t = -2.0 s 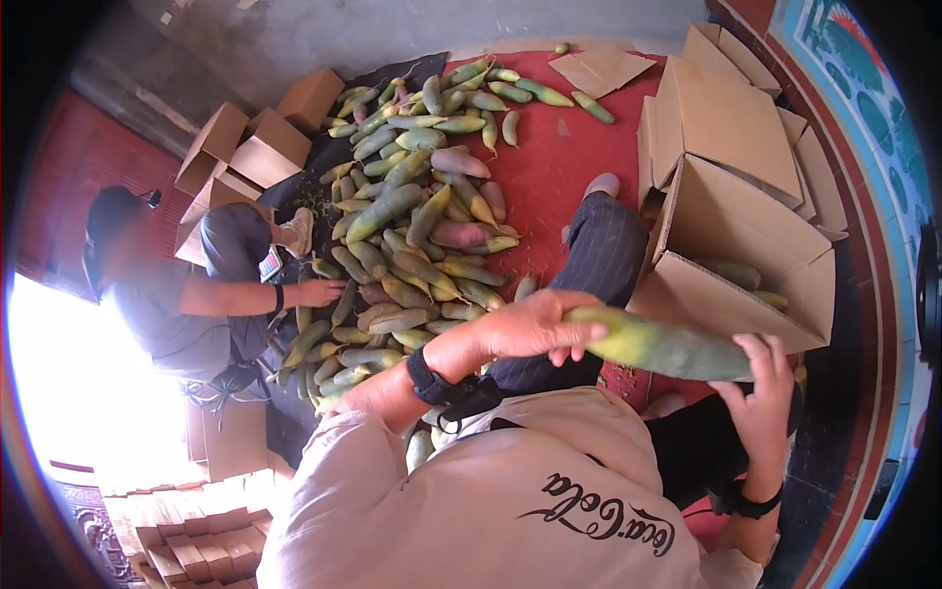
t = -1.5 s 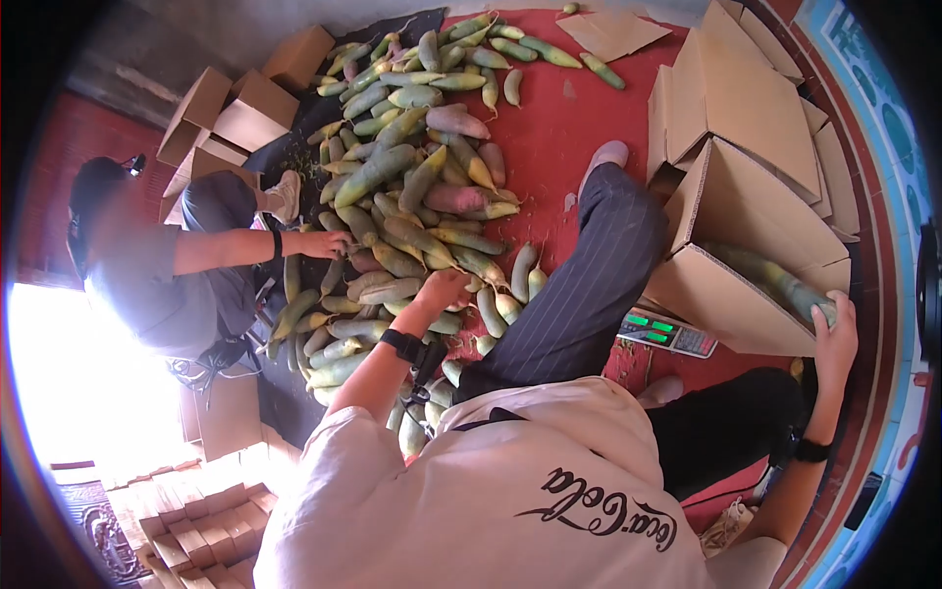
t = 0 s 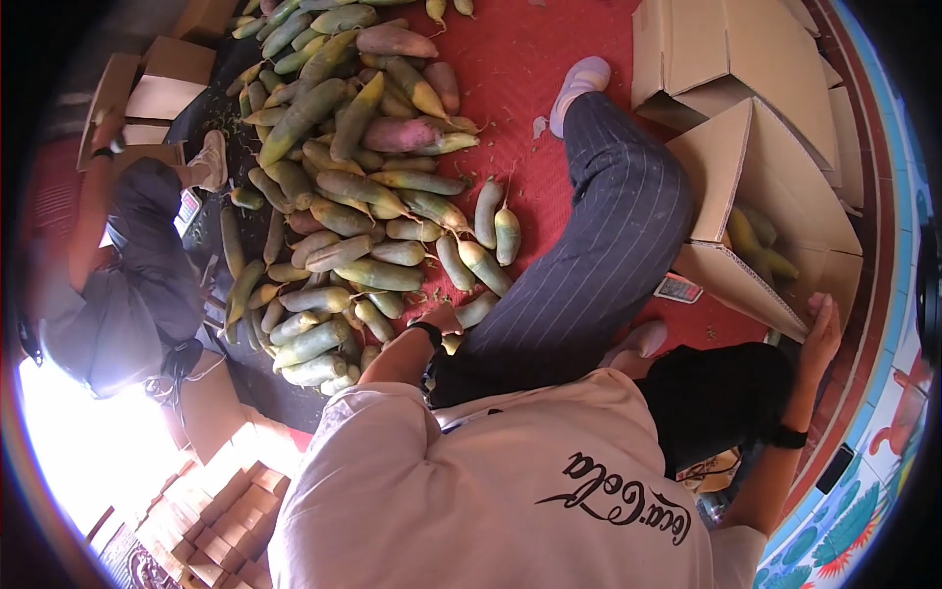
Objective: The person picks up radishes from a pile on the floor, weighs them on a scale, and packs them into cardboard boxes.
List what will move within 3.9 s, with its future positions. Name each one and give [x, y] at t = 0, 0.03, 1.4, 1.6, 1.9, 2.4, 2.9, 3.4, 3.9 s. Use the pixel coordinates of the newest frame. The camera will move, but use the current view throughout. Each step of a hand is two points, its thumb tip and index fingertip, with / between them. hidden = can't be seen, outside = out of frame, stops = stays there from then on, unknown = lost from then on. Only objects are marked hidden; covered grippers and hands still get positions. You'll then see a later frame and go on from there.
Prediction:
plump pale green radish: [474, 311] [474, 311] [666, 354] [662, 375] [773, 320] [805, 270] [760, 215] stops
small green radish with yellow tip: [484, 265] [484, 265] [484, 265] [484, 265] [484, 265] [484, 265] [484, 265] [486, 266] [440, 225]
left hand: [458, 333]/[451, 325] [458, 332]/[451, 325] [681, 481]/[617, 491] [714, 466]/[654, 484] [577, 243]/[587, 258] [439, 262]/[441, 261] [445, 228]/[445, 215] [458, 248]/[461, 243] [352, 191]/[352, 215]
right hand: [828, 300]/[817, 297] [828, 300]/[817, 297] [730, 428]/[787, 381] [660, 461]/[687, 396] [786, 405]/[813, 356] [826, 277]/[832, 270] [819, 281]/[819, 274] [818, 280]/[818, 274] [824, 311]/[827, 297]

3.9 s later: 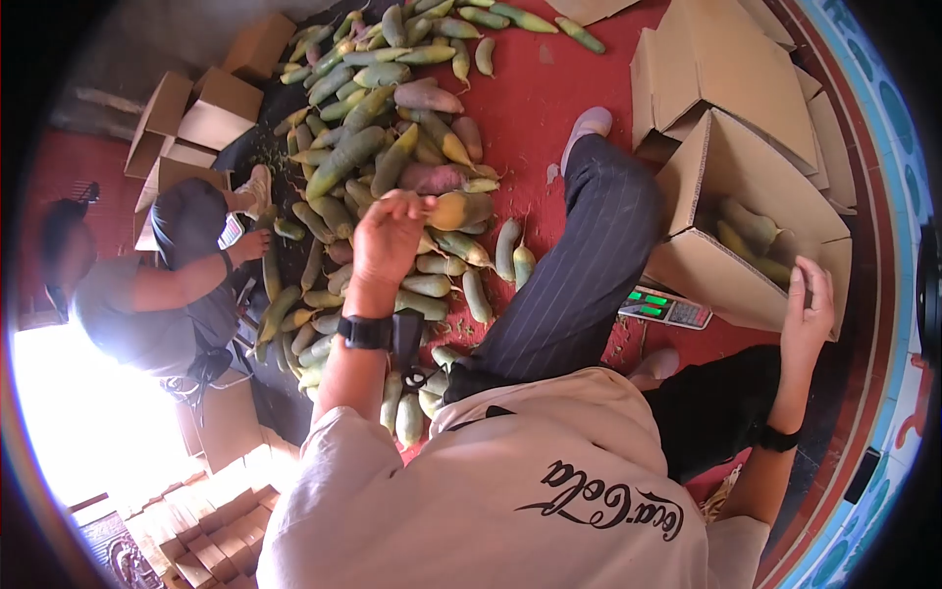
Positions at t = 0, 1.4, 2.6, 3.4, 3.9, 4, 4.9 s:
small green radish with yellow tip: [459, 211] [798, 253] hidden hidden hidden hidden hidden
tapered green and yellow radish: hidden hidden [393, 218] [587, 250] [785, 305] [806, 274] hidden
left hand: [396, 198]/[394, 216] [435, 261]/[444, 260] [409, 210]/[417, 211] [752, 414]/[740, 431] [508, 197]/[529, 198] [466, 214]/[477, 215] [479, 294]/[473, 275]
right hand: [801, 273]/[802, 260] [820, 267]/[821, 279] [810, 272]/[803, 273] [693, 380]/[724, 324] [856, 314]/[850, 282] [866, 298]/[861, 272] [791, 278]/[787, 274]

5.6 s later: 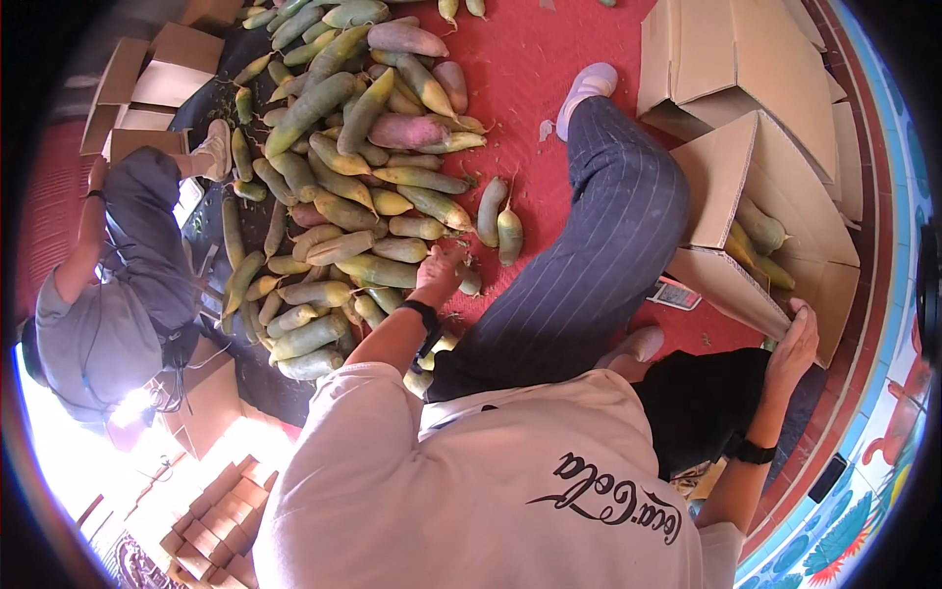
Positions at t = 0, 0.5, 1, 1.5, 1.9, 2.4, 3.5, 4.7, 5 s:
short pale green radish: [467, 275] [464, 297] [478, 280] [523, 226] [692, 364] [807, 281] hidden hidden hidden
pale grey-green cracked radish: [340, 247] [340, 247] [340, 247] [340, 247] [340, 247] [340, 247] [322, 265] [741, 389] [829, 310]
left hand: [460, 278]/[463, 259] [459, 299]/[450, 274] [458, 313]/[442, 313] [480, 241]/[477, 223] [643, 347]/[651, 327] [373, 272]/[364, 259] [360, 252]/[356, 243] [672, 304]/[680, 285] [458, 197]/[474, 194]
right hand: [805, 314]/[795, 303] [806, 315]/[798, 305] [806, 316]/[801, 306] [775, 341]/[805, 315] [693, 396]/[734, 363] [821, 302]/[834, 289] [822, 307]/[816, 298] [726, 411]/[784, 384] [827, 341]/[849, 327]

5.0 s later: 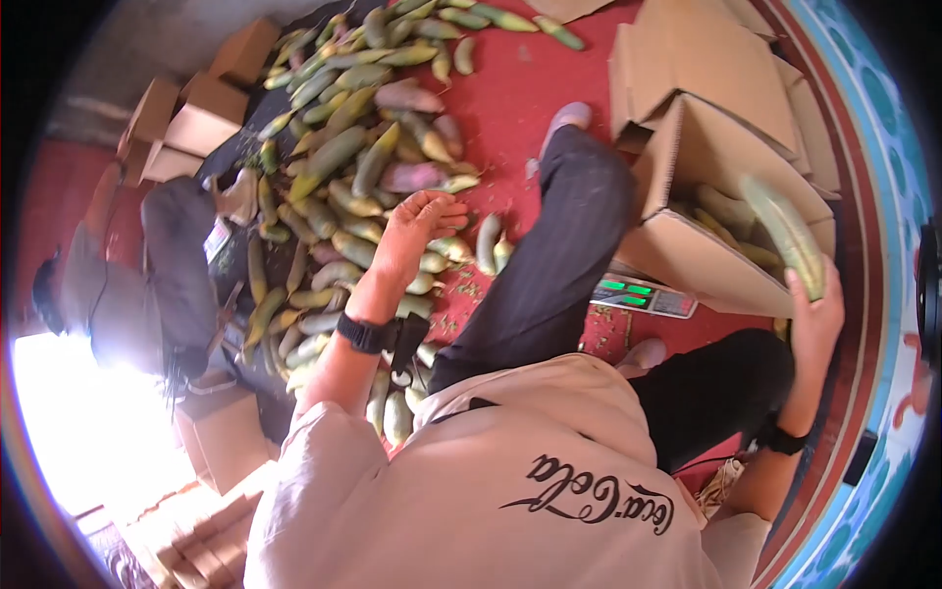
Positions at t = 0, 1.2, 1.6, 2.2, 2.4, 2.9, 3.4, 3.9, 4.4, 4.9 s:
large green radish with yellow patch: hidden [444, 376] [433, 359] [591, 291] [630, 324] [765, 223] [728, 211] hidden hidden hidden
thick green radish with long root: hidden hidden hidden hidden hidden [417, 376] [417, 376] [424, 374] [407, 314] [498, 202]
left hand: [441, 199]/[455, 199] [426, 381]/[425, 352] [425, 370]/[413, 355] [525, 325]/[529, 290] [598, 339]/[584, 308] [396, 309]/[398, 314] [402, 377]/[390, 367] [416, 366]/[407, 368] [412, 319]/[392, 306] [414, 218]/[422, 190]
right hand: [797, 271]/[819, 254] [779, 278]/[781, 268] [770, 269]/[771, 257] [673, 344]/[682, 300] [686, 343]/[708, 301] [789, 254]/[808, 231] [758, 217]/[759, 198] [808, 290]/[811, 274] [797, 295]/[800, 278] [743, 316]/[768, 273]

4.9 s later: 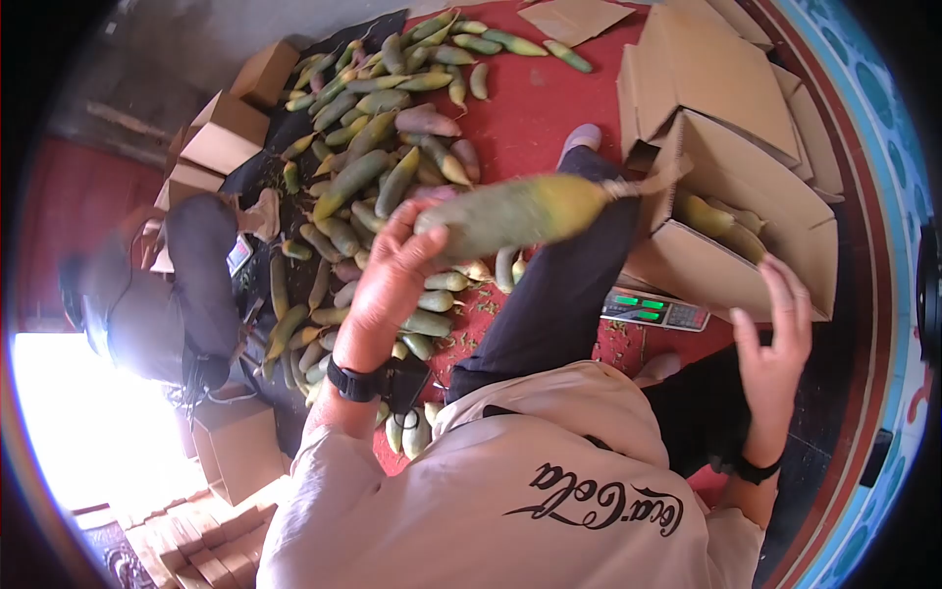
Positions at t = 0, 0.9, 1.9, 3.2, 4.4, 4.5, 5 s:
thick green radish with long root: [515, 215] [794, 241] [766, 223] stops
slender green and yellow radish: hidden hidden [419, 266] [469, 218] [823, 341] [812, 329] [763, 249]
left hand: [440, 228]/[446, 205] [575, 253]/[592, 264] [441, 273]/[441, 259] [463, 216]/[458, 222] [611, 262]/[611, 256] stops
right hand: [745, 311]/[764, 267] [811, 280]/[833, 255] [786, 280]/[783, 269] [785, 278]/[785, 270] [834, 387]/[849, 376] [837, 374]/[853, 359] [809, 290]/[821, 266]

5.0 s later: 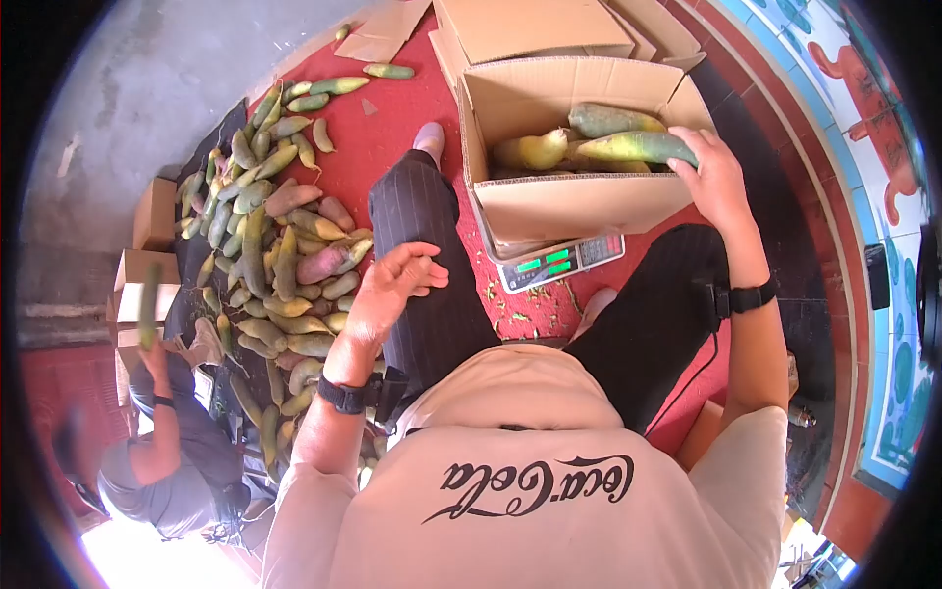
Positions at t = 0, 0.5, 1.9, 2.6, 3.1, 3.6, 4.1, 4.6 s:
slender green and yellow radish: [636, 147] [639, 138] hidden [385, 163] stops
left hand: [427, 259]/[436, 254] [425, 252]/[439, 253] [328, 246]/[324, 227] [447, 275]/[440, 212] [448, 278]/[441, 213] [445, 274]/[439, 210] [447, 277]/[437, 214] [473, 274]/[430, 186]
right hand: [679, 163]/[678, 131] [681, 157]/[683, 130] [668, 114]/[666, 111] [656, 169]/[649, 124] [654, 140]/[649, 111] [613, 142]/[608, 101] [617, 133]/[600, 92] [697, 137]/[704, 68]

